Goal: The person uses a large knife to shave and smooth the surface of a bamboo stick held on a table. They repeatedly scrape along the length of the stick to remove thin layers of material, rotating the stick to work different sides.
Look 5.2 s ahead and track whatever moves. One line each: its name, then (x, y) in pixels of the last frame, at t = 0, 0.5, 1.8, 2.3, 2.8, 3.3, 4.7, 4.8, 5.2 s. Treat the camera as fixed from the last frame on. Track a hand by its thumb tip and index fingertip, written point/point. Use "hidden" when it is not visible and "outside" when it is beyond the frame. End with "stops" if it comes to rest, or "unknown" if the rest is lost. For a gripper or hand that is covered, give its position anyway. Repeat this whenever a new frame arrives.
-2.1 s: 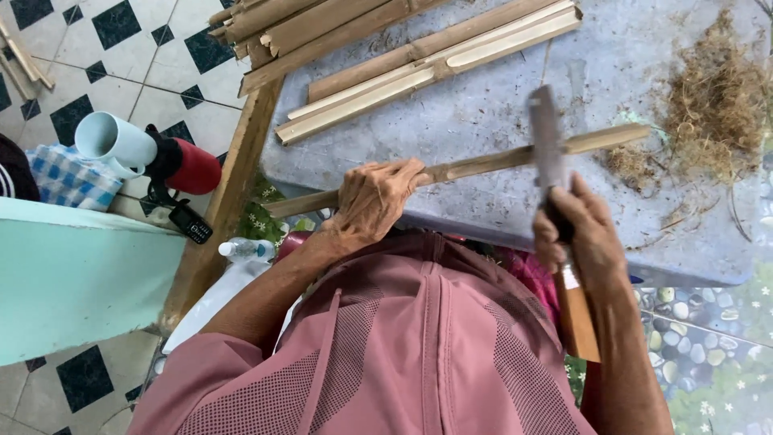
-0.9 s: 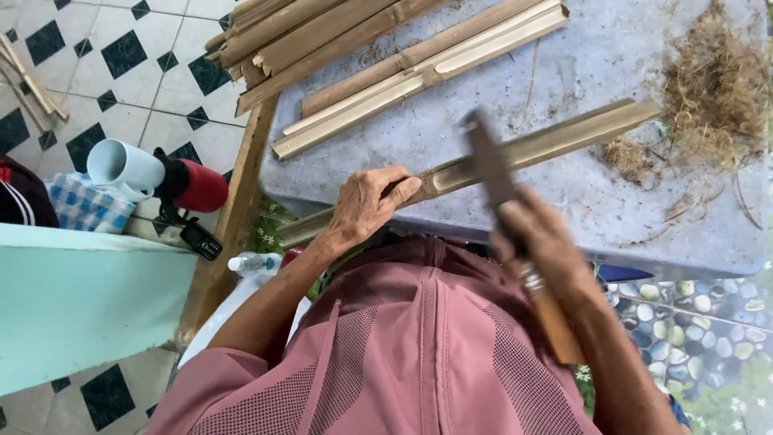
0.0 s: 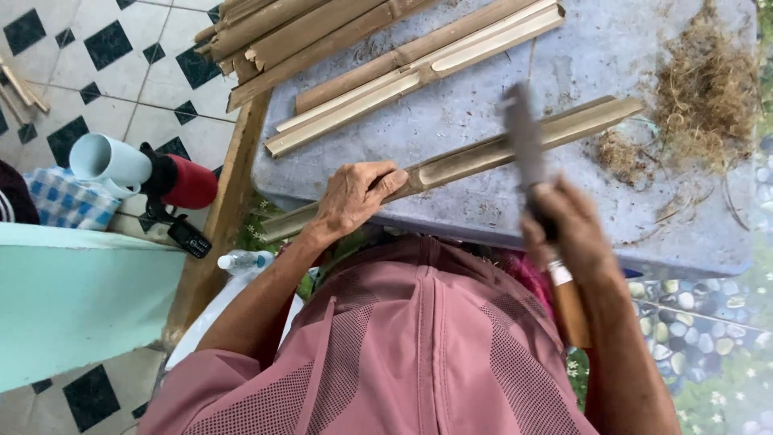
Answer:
large knife with wooden handle: (542, 215) (481, 243) (483, 237) (526, 219) (603, 190) (590, 196) (487, 233) (484, 236) (531, 218)
split bamboo stick: (440, 172) (453, 169) (464, 164) (464, 170) (454, 183) (452, 187) (455, 169) (454, 173) (454, 177)
left hand: (404, 169)/(389, 192) (407, 171)/(394, 194) (414, 199)/(419, 174) (413, 202)/(423, 179) (415, 203)/(435, 180) (412, 209)/(422, 208) (410, 199)/(414, 194) (416, 202)/(412, 197) (419, 210)/(415, 204)
right hand: (543, 189)/(533, 194) (502, 204)/(495, 202) (521, 196)/(512, 201) (586, 178)/(571, 183) (617, 164)/(602, 170) (594, 171)/(579, 173) (470, 214)/(462, 205) (472, 214)/(460, 205) (520, 188)/(514, 203)

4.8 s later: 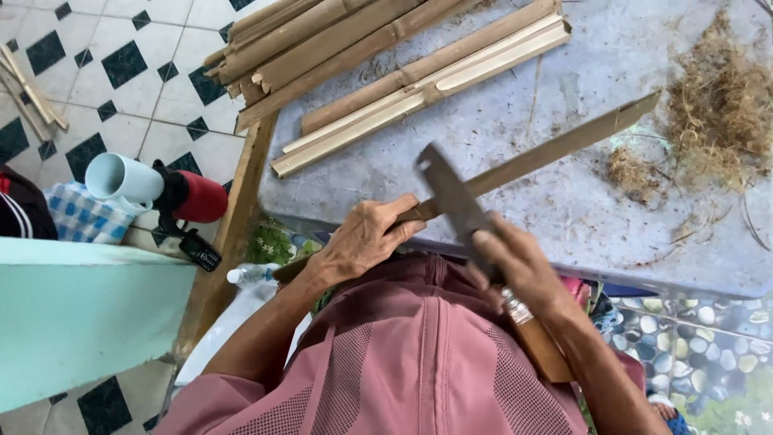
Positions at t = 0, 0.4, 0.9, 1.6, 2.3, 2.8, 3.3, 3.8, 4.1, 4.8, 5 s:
large knife with wooden handle: (490, 259) (538, 240) (552, 232) (596, 219) (611, 215) (489, 279) (512, 260) (528, 241) (533, 239) (558, 225) (576, 220)
split bamboo stick: (459, 193) (460, 198) (452, 203) (450, 207) (402, 153) (324, 91) (379, 155) (443, 175) (452, 174) (487, 176) (502, 175)
left hand: (420, 223)/(417, 217) (423, 231)/(420, 223) (413, 239)/(412, 243) (418, 229)/(408, 227) (385, 196)/(397, 180) (359, 142)/(352, 105) (404, 163)/(419, 143) (430, 184)/(443, 209) (461, 224)/(470, 212) (430, 216)/(424, 183) (432, 225)/(416, 206)
right hand: (477, 237)/(466, 225) (527, 210)/(521, 225) (534, 213)/(537, 219) (599, 188)/(582, 191) (627, 186)/(603, 190) (479, 262)/(453, 249) (501, 230)/(494, 213) (521, 207)/(520, 175) (524, 204)/(524, 170) (559, 200)/(564, 160) (577, 194)/(581, 162)

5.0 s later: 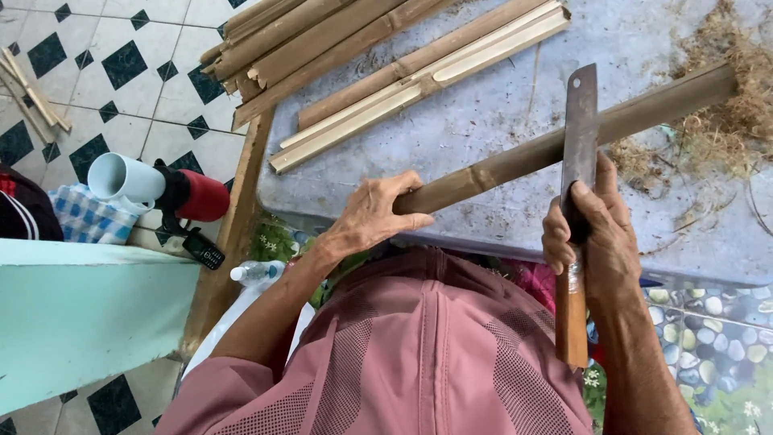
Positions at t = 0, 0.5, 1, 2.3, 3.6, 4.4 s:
large knife with wooden handle: (576, 211) (492, 258) (526, 238) (638, 209) (482, 245) (501, 235)
split bamboo stick: (501, 168) (511, 163) (504, 173) (492, 168) (457, 166) (461, 169)
left hand: (432, 220)/(416, 202) (440, 210)/(427, 193) (439, 205)/(426, 191) (424, 196)/(410, 178) (421, 194)/(419, 168) (420, 200)/(422, 166)
right hand: (576, 185)/(581, 153) (472, 237)/(460, 222) (521, 199)/(508, 213) (657, 170)/(648, 196) (467, 219)/(473, 165) (486, 213)/(484, 162)

